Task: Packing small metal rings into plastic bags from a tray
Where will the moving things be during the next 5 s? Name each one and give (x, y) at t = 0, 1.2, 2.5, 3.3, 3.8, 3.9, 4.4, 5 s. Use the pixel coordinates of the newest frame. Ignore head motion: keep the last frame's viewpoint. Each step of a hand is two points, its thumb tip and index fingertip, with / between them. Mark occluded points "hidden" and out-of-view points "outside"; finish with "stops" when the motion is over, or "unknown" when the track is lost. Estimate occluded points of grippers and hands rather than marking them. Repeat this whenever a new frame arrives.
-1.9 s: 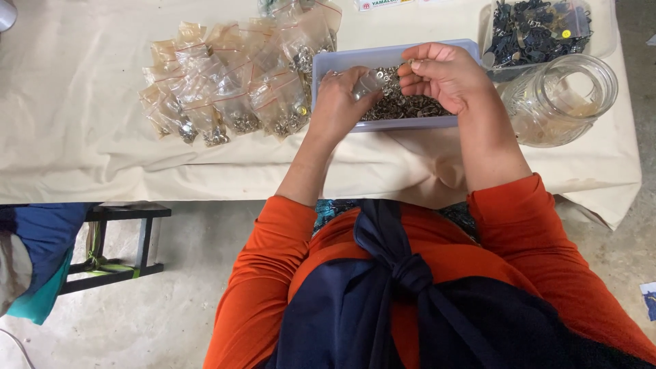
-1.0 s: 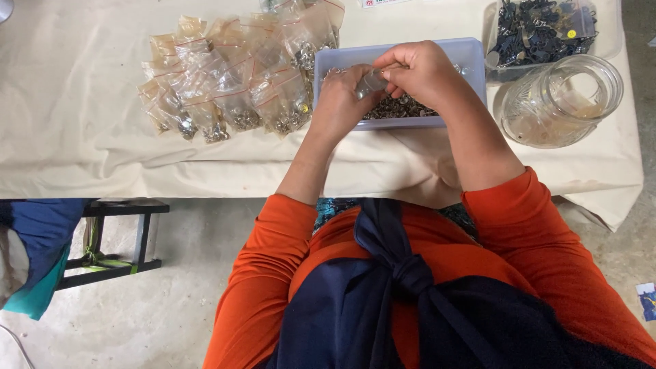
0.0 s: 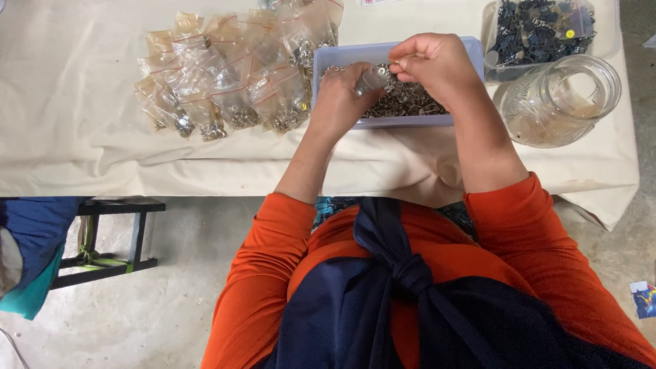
right hand: (400, 61)/(390, 57) (409, 100)/(416, 79) (427, 98)/(424, 82) (408, 73)/(406, 64) (395, 75)/(385, 64) (389, 73)/(378, 64) (400, 72)/(387, 66) (414, 88)/(413, 87)

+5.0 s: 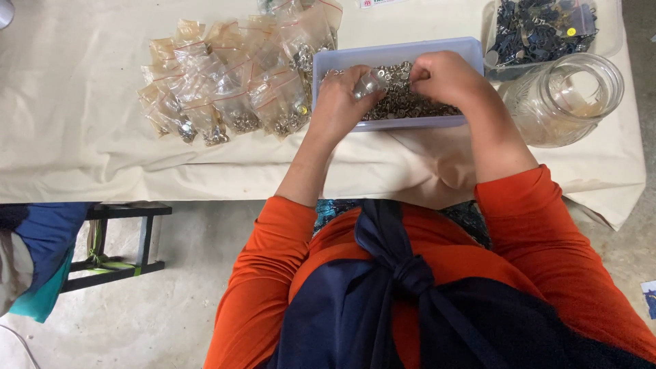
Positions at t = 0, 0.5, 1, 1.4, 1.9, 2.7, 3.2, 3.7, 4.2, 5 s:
small clear zip bag: (367, 86) (367, 86) (368, 85) (368, 84) (369, 84) (367, 84) (351, 72) (357, 68) (373, 79) (371, 79)
left hand: (382, 94)/(369, 71) (382, 93)/(370, 72) (381, 95)/(372, 75) (381, 94)/(373, 75) (383, 94)/(372, 73) (382, 92)/(372, 72) (365, 72)/(354, 53) (369, 70)/(359, 50) (387, 89)/(376, 62) (388, 89)/(379, 66)
right hand: (413, 87)/(413, 86) (407, 63)/(406, 65) (384, 75)/(382, 75) (383, 81)/(375, 75) (406, 62)/(395, 64) (435, 86)/(422, 90) (403, 104)/(388, 94) (414, 77)/(403, 78) (407, 67)/(402, 66) (384, 70)/(373, 59)

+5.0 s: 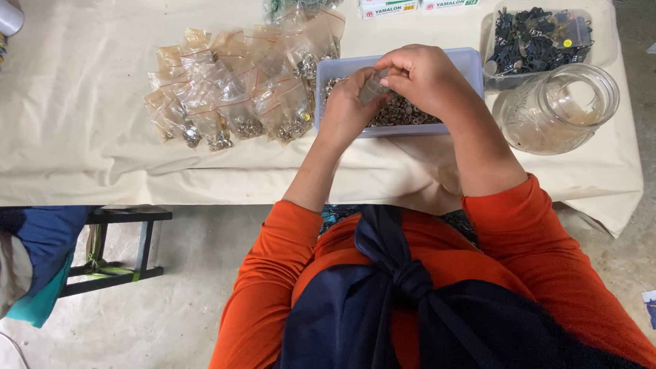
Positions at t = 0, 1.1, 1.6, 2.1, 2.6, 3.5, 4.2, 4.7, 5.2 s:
small clear zip bag: (373, 87) (387, 85) (368, 107) (360, 92) (373, 86) (381, 91) stops
left hand: (389, 97)/(381, 74) (392, 107)/(393, 93) (360, 95)/(387, 79) (361, 92)/(373, 80) (383, 97)/(380, 76) (386, 109)/(383, 79) (389, 112)/(384, 82) stops
right hand: (385, 78)/(375, 68) (390, 74)/(393, 73) (374, 98)/(374, 94) (416, 75)/(411, 72) (422, 107)/(409, 102) (403, 75)/(402, 74) (404, 76)/(401, 74) (399, 82)/(396, 79) (396, 81)/(391, 79)

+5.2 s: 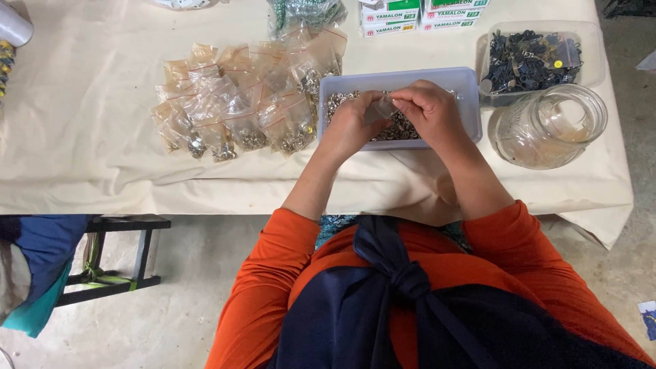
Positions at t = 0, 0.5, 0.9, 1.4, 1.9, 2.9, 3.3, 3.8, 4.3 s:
small clear zip bag: (380, 108) (378, 108) (382, 106) (382, 107) (383, 105) (386, 102) (388, 107) (296, 124) (256, 137)
left hand: (389, 124)/(386, 98) (387, 124)/(386, 97) (388, 122)/(383, 96) (388, 123)/(384, 95) (387, 123)/(383, 96) (390, 124)/(383, 82) (388, 123)/(390, 119) (301, 131)/(294, 109) (260, 147)/(251, 146)
right hand: (396, 95)/(391, 93) (389, 100)/(387, 87) (405, 128)/(405, 107) (414, 104)/(409, 99) (402, 93)/(397, 89) (398, 103)/(395, 102) (396, 97)/(393, 93) (441, 122)/(442, 105) (465, 127)/(464, 113)

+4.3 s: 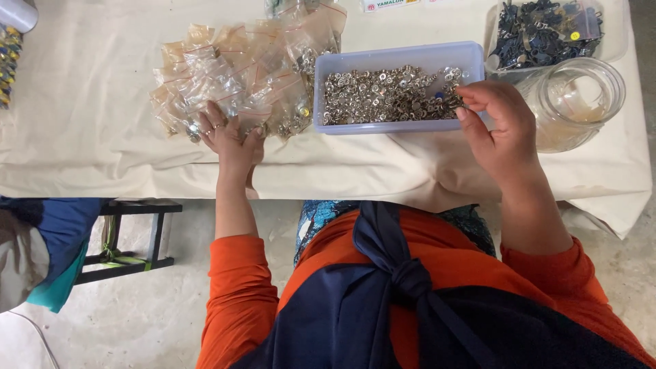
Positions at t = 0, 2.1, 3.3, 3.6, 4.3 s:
small clear zip bag: hidden hidden (384, 122) (377, 135) (377, 160)
left hand: (256, 131)/(248, 130) (313, 108)/(283, 70) (390, 124)/(373, 128) (394, 148)/(398, 118) (383, 173)/(393, 159)

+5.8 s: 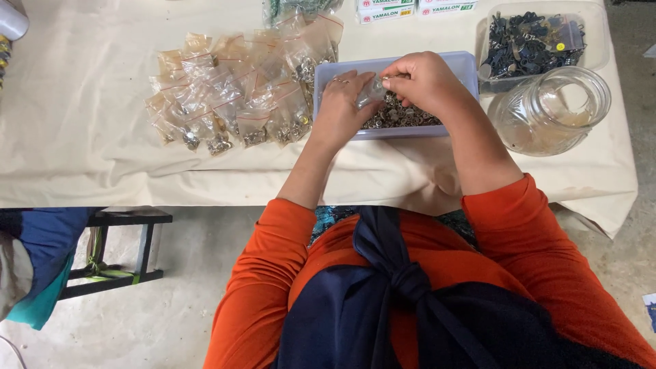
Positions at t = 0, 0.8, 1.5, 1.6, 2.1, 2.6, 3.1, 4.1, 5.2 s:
right hand: (385, 82)/(380, 80) (396, 78)/(379, 77) (394, 75)/(387, 73) (403, 76)/(388, 72) (384, 84)/(376, 78) (396, 100)/(391, 87) (397, 90)/(395, 90) (396, 99)/(404, 92) (388, 82)/(384, 83)

